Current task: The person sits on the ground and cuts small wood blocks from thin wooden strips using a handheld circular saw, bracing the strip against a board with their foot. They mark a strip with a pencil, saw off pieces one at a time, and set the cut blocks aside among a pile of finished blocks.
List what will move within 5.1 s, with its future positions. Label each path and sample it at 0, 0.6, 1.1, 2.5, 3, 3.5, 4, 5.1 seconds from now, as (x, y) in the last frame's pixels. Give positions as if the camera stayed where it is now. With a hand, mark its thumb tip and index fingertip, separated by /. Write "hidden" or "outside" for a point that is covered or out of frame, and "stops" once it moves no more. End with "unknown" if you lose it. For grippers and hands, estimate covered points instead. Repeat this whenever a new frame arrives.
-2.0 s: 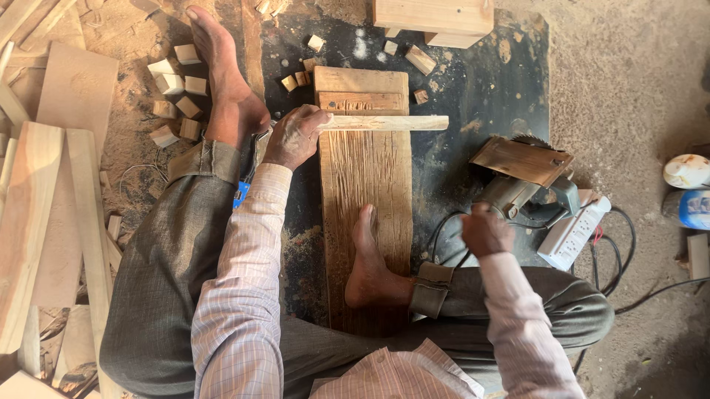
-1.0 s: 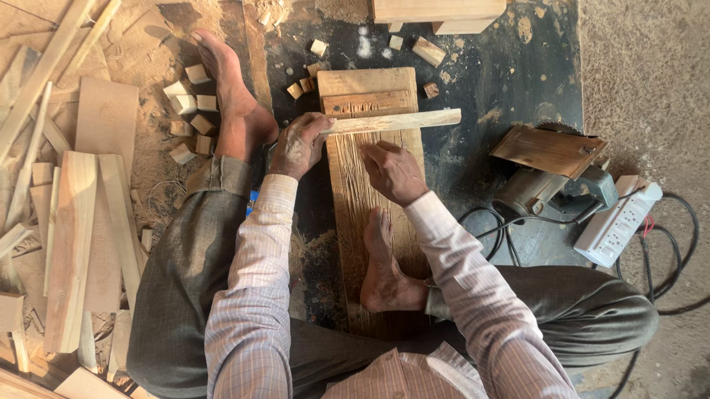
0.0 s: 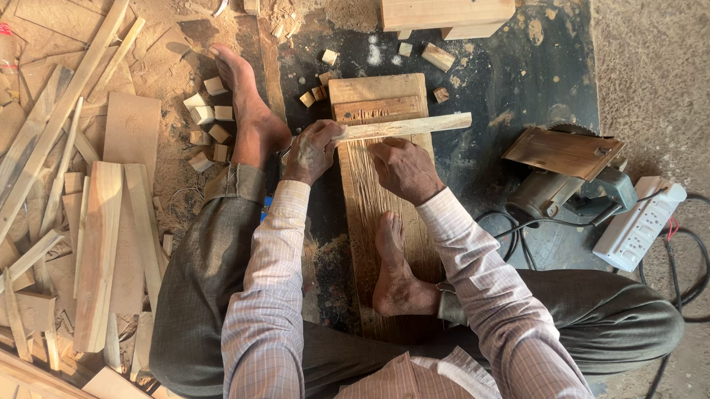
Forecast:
thin pale wooden strip: (404, 126) (404, 127) (401, 130) (399, 129) (394, 130) (374, 129) (375, 124) (373, 123)
handheld circular saw: (566, 172) (566, 172) (566, 172) (566, 172) (563, 172) (544, 165) (463, 176) (334, 178)
green pencil: hidden (364, 164) (460, 189) hidden (536, 233) stops
small pale wood block: hidden (340, 130) (316, 159) hidden (314, 204) (314, 204) hidden hidden
left hand: (335, 140)/(341, 128) (336, 139)/(340, 128) (313, 165)/(313, 151) (339, 125)/(337, 112) (332, 131)/(337, 130) (318, 130)/(322, 129) (321, 121)/(324, 118) (326, 120)/(330, 119)
right hand: (372, 155)/(371, 149) (373, 158)/(372, 163) (474, 201)/(469, 187) (613, 198)/(592, 213) (644, 175)/(600, 177) (596, 144)/(591, 143) (529, 161)/(533, 156) (380, 168)/(385, 168)

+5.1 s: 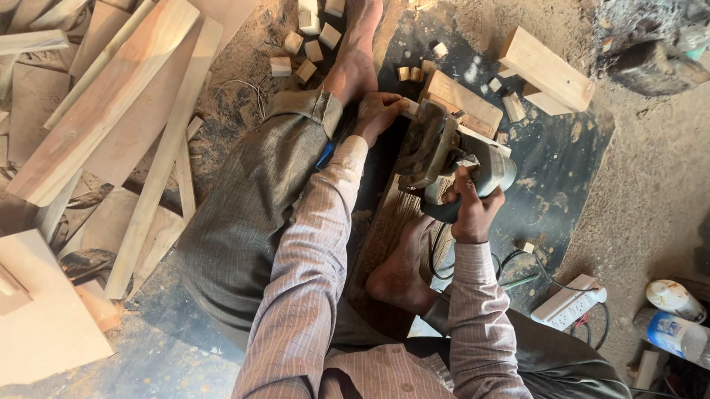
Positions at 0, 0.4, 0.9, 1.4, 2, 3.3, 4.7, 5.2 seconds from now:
handheld circular saw: (453, 158) (449, 156) (448, 156) (449, 156) (452, 155) (448, 153) (447, 145) (452, 136)
right hand: (461, 171)/(464, 173) (457, 171)/(463, 173) (459, 170)/(461, 175) (457, 170)/(461, 175) (456, 169)/(460, 173) (455, 169)/(460, 174) (460, 157)/(462, 165) (462, 149)/(462, 159)

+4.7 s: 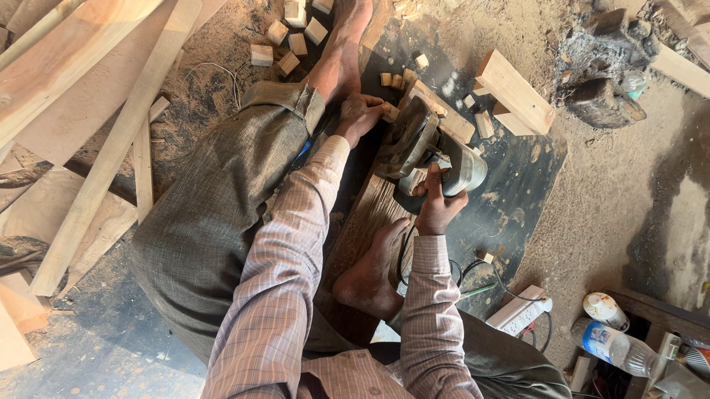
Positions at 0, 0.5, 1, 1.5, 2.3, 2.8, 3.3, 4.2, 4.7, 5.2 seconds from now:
handheld circular saw: (427, 153) (431, 145) (435, 141) (435, 137) (439, 127) (466, 165) (517, 235) (533, 258) (523, 255) (521, 257)
small pale wood block: hidden hidden hidden (388, 111) (383, 115) (378, 115) (505, 156) hidden hidden hidden
left hand: (389, 106)/(387, 107) (390, 106)/(385, 102) (389, 105)/(384, 103) (387, 105)/(385, 103) (381, 110)/(382, 104) (373, 113)/(374, 104) (501, 155)/(470, 158) (517, 189)/(515, 176) (499, 168)/(492, 152) (489, 162)/(483, 152)
right hand: (435, 166)/(436, 174) (437, 159)/(437, 169) (440, 154)/(439, 164) (441, 151)/(440, 159) (447, 140)/(449, 144) (492, 179)/(498, 174) (505, 253)/(521, 235) (514, 271)/(560, 246) (497, 268)/(540, 240) (501, 267)/(540, 238)

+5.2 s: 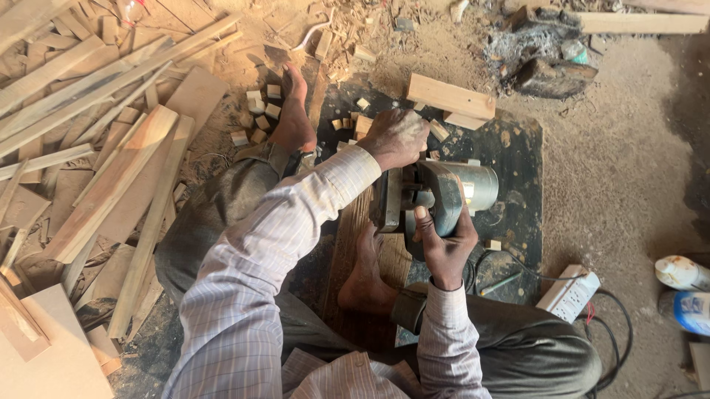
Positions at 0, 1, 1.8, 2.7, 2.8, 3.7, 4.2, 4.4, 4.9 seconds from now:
handheld circular saw: (437, 197) (431, 197) (429, 197) (412, 184) (409, 180) (411, 175) (464, 193) (475, 209) (467, 210)
small pale wood block: hidden (435, 131) (435, 129) hidden hidden hidden hidden (317, 172) (317, 172)
left hand: (418, 146)/(409, 142) (442, 135)/(419, 124) (436, 140)/(419, 146) (341, 131)/(351, 116) (337, 153)/(342, 130) (331, 169)/(329, 167) (315, 207)/(315, 195) (318, 203)/(314, 201) (310, 203)/(309, 202)
right hand: (420, 209)/(450, 179) (447, 212)/(452, 206) (445, 208)/(448, 205) (433, 198)/(440, 193) (434, 195)/(440, 192) (443, 193)/(448, 198) (512, 209)/(503, 216) (522, 225)/(510, 230) (512, 227)/(503, 229)

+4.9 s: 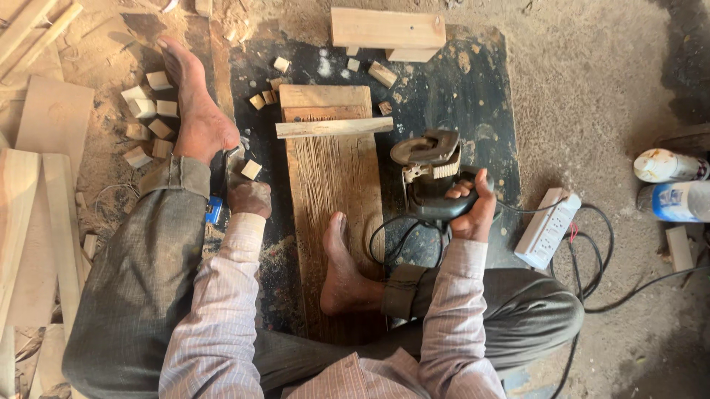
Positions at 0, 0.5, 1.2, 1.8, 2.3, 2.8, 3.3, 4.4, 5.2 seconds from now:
handheld circular saw: (433, 173) (463, 158) stops
small pale wood block: (252, 170) (252, 170) (252, 170) (252, 170) (252, 170) (252, 170) (252, 170) (252, 170) (287, 171)
small pale wood block: hidden hidden hidden hidden (446, 195) (224, 181) (262, 164) (275, 206) hidden
left hand: (260, 195)/(259, 194) (255, 202)/(252, 197) (248, 213)/(240, 199) (254, 213)/(242, 195) (255, 199)/(244, 189) (236, 189)/(216, 176) (270, 170)/(261, 151) (270, 205)/(270, 198) (287, 182)/(275, 169)
right hand: (485, 173)/(476, 177) (512, 136)/(495, 140) (517, 144)/(501, 148) (464, 186)/(476, 175) (448, 196)/(455, 186) (272, 197)/(283, 158) (317, 188)/(321, 168) (327, 186)/(322, 182) (318, 174)/(311, 178)

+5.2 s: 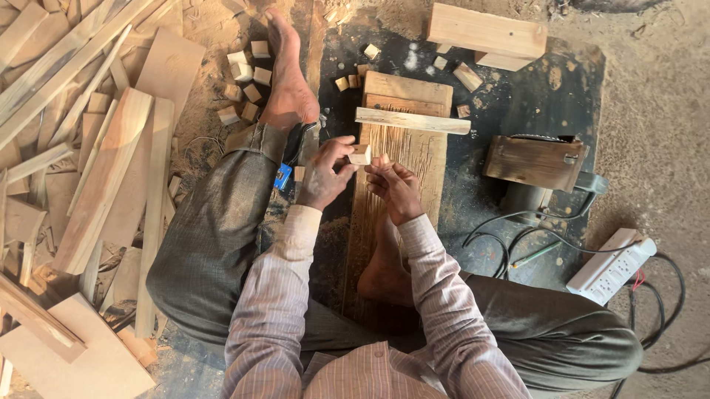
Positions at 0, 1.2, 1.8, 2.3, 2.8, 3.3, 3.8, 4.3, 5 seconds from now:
small pale wood block: (359, 154) (379, 163) (287, 92) hidden hidden hidden hidden hidden hidden
small pale wood block: hidden hidden hidden hidden hidden (262, 84) (351, 160) (381, 177) (380, 168)
left hand: (356, 165)/(348, 149) (378, 176)/(368, 166) (282, 106)/(270, 83) (232, 138)/(228, 127) (261, 89)/(268, 81) (264, 96)/(256, 78) (339, 176)/(348, 156) (367, 196)/(380, 166) (371, 180)/(360, 172)
right hand: (385, 163)/(378, 166) (395, 171)/(391, 163) (418, 164)/(411, 160) (416, 180)/(413, 178) (418, 183)/(415, 179) (413, 182)/(409, 177) (363, 174)/(362, 132) (391, 180)/(369, 159) (397, 177)/(371, 158)

